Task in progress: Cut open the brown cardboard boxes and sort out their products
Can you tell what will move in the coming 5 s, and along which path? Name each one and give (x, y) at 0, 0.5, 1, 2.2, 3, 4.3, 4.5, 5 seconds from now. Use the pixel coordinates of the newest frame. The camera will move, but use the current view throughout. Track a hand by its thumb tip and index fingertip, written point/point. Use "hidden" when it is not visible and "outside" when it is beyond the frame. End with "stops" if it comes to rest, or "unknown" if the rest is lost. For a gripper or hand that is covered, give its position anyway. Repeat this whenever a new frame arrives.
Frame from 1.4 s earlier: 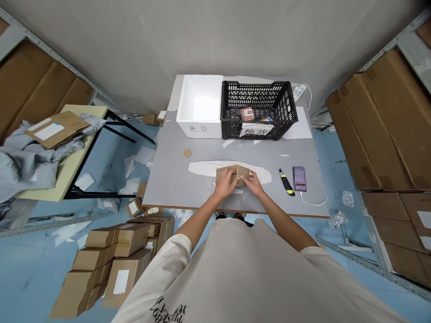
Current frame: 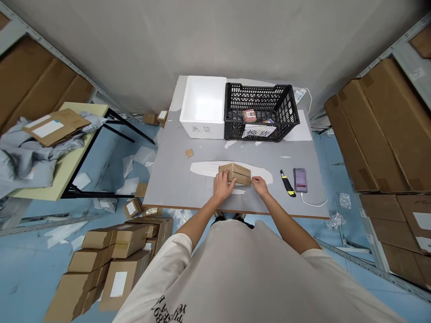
small brown cardboard box: (235, 173) (235, 174) (249, 176) stops
black and yellow utility knife: (288, 184) (288, 184) (288, 184) (285, 179) (253, 177) (282, 179) (283, 176) (281, 179)
left hand: (235, 179)/(230, 171) (224, 180)/(222, 173) (237, 182)/(236, 175) (241, 181)/(239, 176) (239, 192)/(246, 183) (241, 189)/(247, 182) (250, 187)/(255, 179) (255, 184)/(257, 178)
right hand: (252, 179)/(252, 179) (249, 180)/(251, 177) (262, 182)/(264, 179) (285, 179)/(287, 177) (254, 179)/(250, 176) (284, 181)/(282, 181) (286, 179)/(284, 178) (283, 181)/(280, 180)

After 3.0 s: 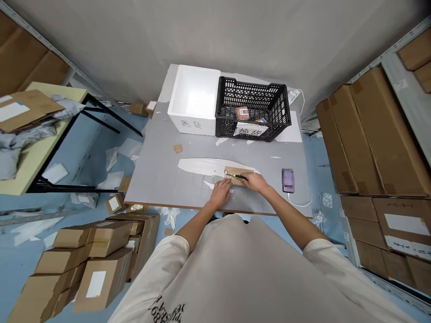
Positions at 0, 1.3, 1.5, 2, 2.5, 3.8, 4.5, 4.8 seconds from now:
black and yellow utility knife: (242, 178) (271, 180) (274, 177) (272, 180) (267, 177) (274, 187) (267, 185) (265, 184)
left hand: (227, 192)/(235, 184) (229, 189)/(236, 182) (238, 187)/(244, 179) (243, 184)/(246, 178) (243, 185)/(247, 179) (245, 183)/(248, 178) (244, 177)/(249, 169) (243, 178)/(249, 169)
right hand: (243, 180)/(239, 176) (272, 182)/(270, 182) (275, 181)/(272, 179) (272, 183)/(269, 182) (268, 178)/(265, 178) (270, 185)/(269, 187) (267, 189)/(263, 182) (266, 188)/(264, 180)

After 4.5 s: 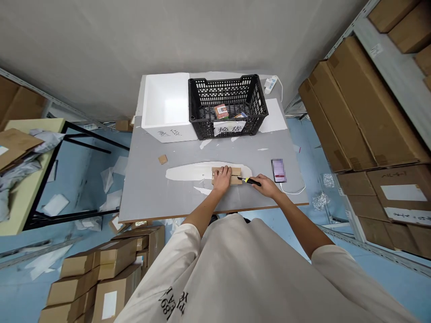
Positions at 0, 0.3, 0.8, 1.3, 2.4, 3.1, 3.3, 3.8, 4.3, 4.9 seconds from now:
small brown cardboard box: (227, 175) (226, 176) (227, 177) (227, 177) (229, 166) (220, 168) (218, 170) stops
black and yellow utility knife: (252, 181) (250, 180) (260, 171) (238, 167) (246, 170) (240, 175) (237, 176) (245, 171) (245, 172) (247, 178)
left hand: (228, 177)/(233, 168) (228, 178)/(232, 168) (228, 178)/(232, 168) (226, 188)/(226, 183) (234, 180)/(227, 162) (219, 178)/(224, 169) stops
right hand: (254, 185)/(249, 178) (253, 183)/(249, 176) (259, 177)/(257, 170) (238, 171)/(237, 166) (242, 167)/(243, 167) (238, 170)/(236, 173) (236, 173)/(234, 175) (245, 175)/(245, 174) (243, 176)/(246, 176) (242, 178)/(245, 179)

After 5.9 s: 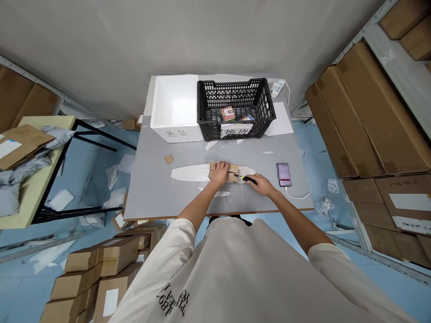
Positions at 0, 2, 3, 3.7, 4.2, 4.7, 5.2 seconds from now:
small brown cardboard box: (224, 172) (229, 176) (232, 179) stops
black and yellow utility knife: (249, 179) (248, 173) (249, 174) (236, 178) (233, 176) (239, 175) (266, 175)
left hand: (227, 173)/(230, 165) (221, 180)/(214, 171) (221, 182)/(217, 176) (221, 192)/(226, 183) (220, 192)/(226, 184) (220, 191)/(225, 183) (223, 189)/(226, 183)
right hand: (249, 181)/(246, 176) (248, 176)/(248, 175) (249, 172)/(247, 172) (237, 178)/(235, 178) (232, 176)/(232, 177) (238, 176)/(241, 178) (264, 175)/(266, 178)

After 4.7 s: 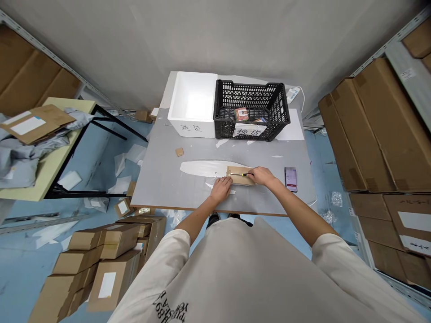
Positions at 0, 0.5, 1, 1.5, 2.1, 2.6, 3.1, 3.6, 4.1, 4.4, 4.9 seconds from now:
black and yellow utility knife: (249, 174) (276, 177) (274, 177) (268, 173) (271, 182) (272, 179) (268, 180) (270, 180) (261, 169) (256, 169) (261, 177)
left hand: (228, 188)/(234, 180) (232, 186)/(235, 180) (245, 183)/(248, 177) (244, 184)/(247, 177) (244, 184)/(247, 177) (242, 176)/(247, 169) (243, 176)/(247, 167) (243, 176)/(247, 167) (244, 180)/(248, 172) (238, 185)/(238, 177) (241, 179)/(241, 166)
right hand: (248, 174)/(250, 177) (273, 177)/(275, 180) (273, 180)/(271, 180) (269, 174)/(265, 173) (272, 181)/(270, 183) (271, 181)/(268, 180) (267, 184)/(265, 179) (272, 183)/(271, 177) (259, 173)/(258, 169) (253, 173)/(253, 170) (257, 177)/(257, 177)

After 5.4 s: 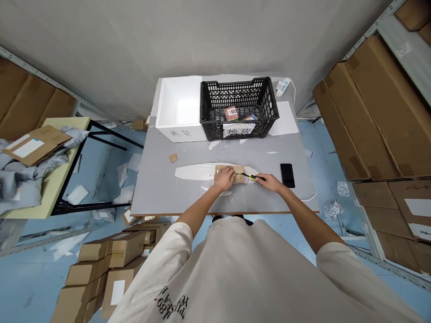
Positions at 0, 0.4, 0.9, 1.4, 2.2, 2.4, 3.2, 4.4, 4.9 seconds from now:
black and yellow utility knife: (257, 179) (257, 180) (253, 178) (256, 179) (275, 173) (275, 174) (275, 180) stops
left hand: (233, 176)/(235, 174) (232, 173)/(235, 168) (231, 176)/(236, 165) (231, 176)/(236, 166) (232, 176)/(233, 167) (225, 178)/(227, 170) (217, 179)/(213, 169) (216, 183)/(216, 185) (218, 186)/(224, 182)
right hand: (257, 179)/(254, 180) (258, 182)/(255, 177) (254, 182)/(253, 176) (256, 182)/(256, 176) (276, 179)/(279, 175) (276, 179)/(278, 176) (241, 177)/(240, 167) (240, 169)/(240, 163) (234, 176)/(239, 163)

